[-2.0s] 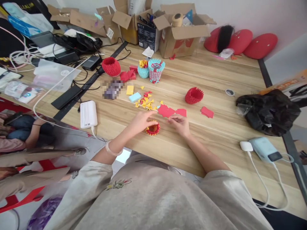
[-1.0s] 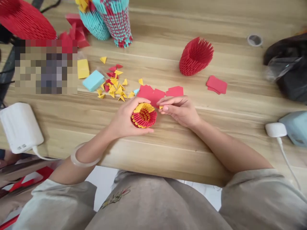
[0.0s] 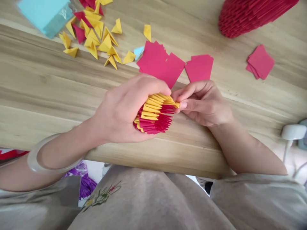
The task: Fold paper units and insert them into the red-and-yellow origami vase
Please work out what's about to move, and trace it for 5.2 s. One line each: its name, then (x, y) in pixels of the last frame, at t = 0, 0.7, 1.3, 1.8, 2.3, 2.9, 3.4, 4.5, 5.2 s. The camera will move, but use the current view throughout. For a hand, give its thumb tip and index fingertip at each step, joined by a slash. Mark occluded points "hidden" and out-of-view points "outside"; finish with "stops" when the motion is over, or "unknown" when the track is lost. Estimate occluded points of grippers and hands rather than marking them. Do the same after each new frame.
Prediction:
red-and-yellow origami vase: (153, 114) (154, 116) (155, 118) (155, 118) (155, 118) (156, 119) (155, 121) (153, 113) (151, 101)
yellow folded paper unit: (174, 103) (171, 103) (171, 104) (171, 105) (172, 104) (171, 102) (173, 103) (175, 98) (184, 112)
left hand: (165, 135)/(169, 99) (166, 128)/(169, 100) (166, 131)/(170, 105) (166, 127)/(168, 100) (164, 127)/(168, 100) (162, 122)/(168, 105) (163, 129)/(170, 108) (161, 126)/(168, 96) (158, 112)/(175, 92)
right hand: (179, 107)/(182, 102) (173, 108)/(181, 101) (173, 108)/(177, 104) (171, 112)/(176, 105) (175, 109)/(176, 104) (171, 110)/(177, 105) (171, 111)/(178, 105) (174, 106)/(178, 97) (187, 123)/(187, 126)

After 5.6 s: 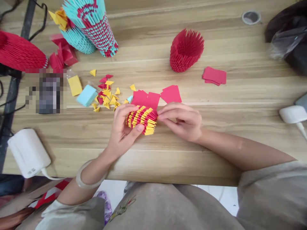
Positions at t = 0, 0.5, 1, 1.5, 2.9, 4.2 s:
red-and-yellow origami vase: (142, 119) (148, 119) (141, 122) (135, 123) stops
yellow folded paper unit: (155, 125) (154, 124) (152, 123) (152, 129) stops
left hand: (144, 127)/(139, 110) (147, 127)/(140, 112) (145, 125)/(137, 113) (147, 132)/(134, 119) stops
right hand: (162, 119)/(158, 121) (160, 121)/(158, 124) (156, 128)/(154, 125) (154, 133)/(156, 127) (152, 133)/(152, 129) (152, 131)/(157, 128)

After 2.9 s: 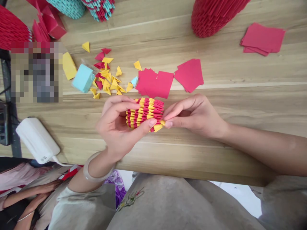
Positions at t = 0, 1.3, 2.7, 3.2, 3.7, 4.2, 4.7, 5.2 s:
red-and-yellow origami vase: (145, 114) (144, 113) (152, 111) (153, 140) (150, 145) (156, 140) (155, 134) (157, 132)
yellow folded paper unit: (138, 65) (138, 65) (138, 65) (138, 65) (153, 80) (176, 103) (187, 112) (182, 114)
left hand: (157, 120)/(141, 109) (158, 124)/(143, 107) (161, 120)/(148, 106) (157, 135)/(151, 116) (148, 174)/(160, 134) (155, 169)/(165, 119) (159, 148)/(165, 115) (166, 157)/(167, 115)
right hand: (165, 127)/(165, 121) (165, 124)/(171, 119) (165, 121)/(174, 114) (195, 83)/(188, 105) (137, 66)/(127, 64) (173, 111)/(173, 102) (184, 124)/(188, 105) (190, 122)/(195, 115)

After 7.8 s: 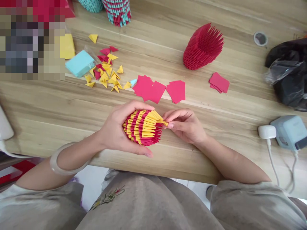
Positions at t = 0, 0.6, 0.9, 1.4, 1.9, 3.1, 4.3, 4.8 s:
red-and-yellow origami vase: (143, 127) (142, 129) (143, 129) (143, 130) (145, 127) (150, 123) (150, 146) (148, 141)
yellow folded paper unit: (165, 123) (163, 126) (163, 126) (162, 126) (161, 123) (163, 116) hidden hidden
left hand: (149, 157)/(155, 112) (154, 158)/(160, 114) (147, 160)/(159, 116) (150, 151)/(161, 116) (154, 148)/(163, 114) (154, 142)/(159, 113) (152, 153)/(159, 137) (154, 153)/(157, 128)
right hand: (167, 127)/(170, 122) (165, 129)/(166, 125) (164, 127)/(166, 125) (163, 128)/(164, 125) (163, 127)/(165, 124) (164, 121)/(165, 112) (168, 139)/(163, 140) (165, 141)/(159, 129)

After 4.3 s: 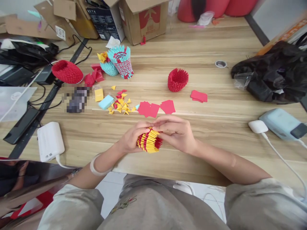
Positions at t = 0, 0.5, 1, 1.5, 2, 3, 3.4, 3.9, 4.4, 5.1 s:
red-and-yellow origami vase: (149, 141) (148, 138) (151, 145) (140, 128) (142, 123) (146, 128) (146, 132) stops
yellow folded paper unit: (133, 109) (133, 109) (134, 111) (145, 117) (161, 125) (159, 124) (159, 127) (158, 128) stops
left hand: (153, 150)/(151, 131) (154, 150)/(151, 127) (156, 161)/(156, 134) (145, 147)/(141, 116) (145, 139)/(145, 113) (147, 145)/(151, 116) (148, 149)/(153, 121) (149, 149)/(154, 123) (151, 145)/(154, 125) (151, 146)/(155, 125)
right hand: (157, 132)/(154, 133) (157, 135)/(153, 129) (134, 109)/(134, 111) (153, 124)/(153, 121) (162, 124)/(161, 125) (161, 127)/(161, 123) (161, 128)/(161, 125) (159, 129)/(161, 126) stops

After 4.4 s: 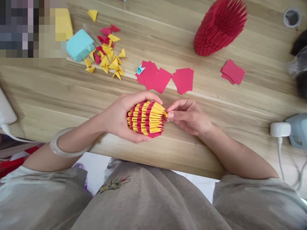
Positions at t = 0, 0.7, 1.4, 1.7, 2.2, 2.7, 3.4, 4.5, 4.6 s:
red-and-yellow origami vase: (146, 118) (145, 118) (150, 116) (154, 113) (151, 114) (151, 112) (152, 99) (131, 95) (129, 96)
left hand: (152, 140)/(162, 107) (150, 138)/(161, 107) (153, 135)/(163, 104) (158, 135)/(166, 97) (153, 128)/(159, 99) (155, 127)/(161, 98) (136, 76)/(148, 80) (122, 74)/(134, 79) (113, 61)/(134, 79)
right hand: (168, 116)/(168, 112) (165, 117)/(168, 113) (162, 112)/(168, 114) (164, 107)/(170, 105) (165, 110)/(165, 113) (169, 107)/(162, 111) (155, 121)/(154, 84) (123, 56)/(117, 61) (126, 53)/(122, 61)

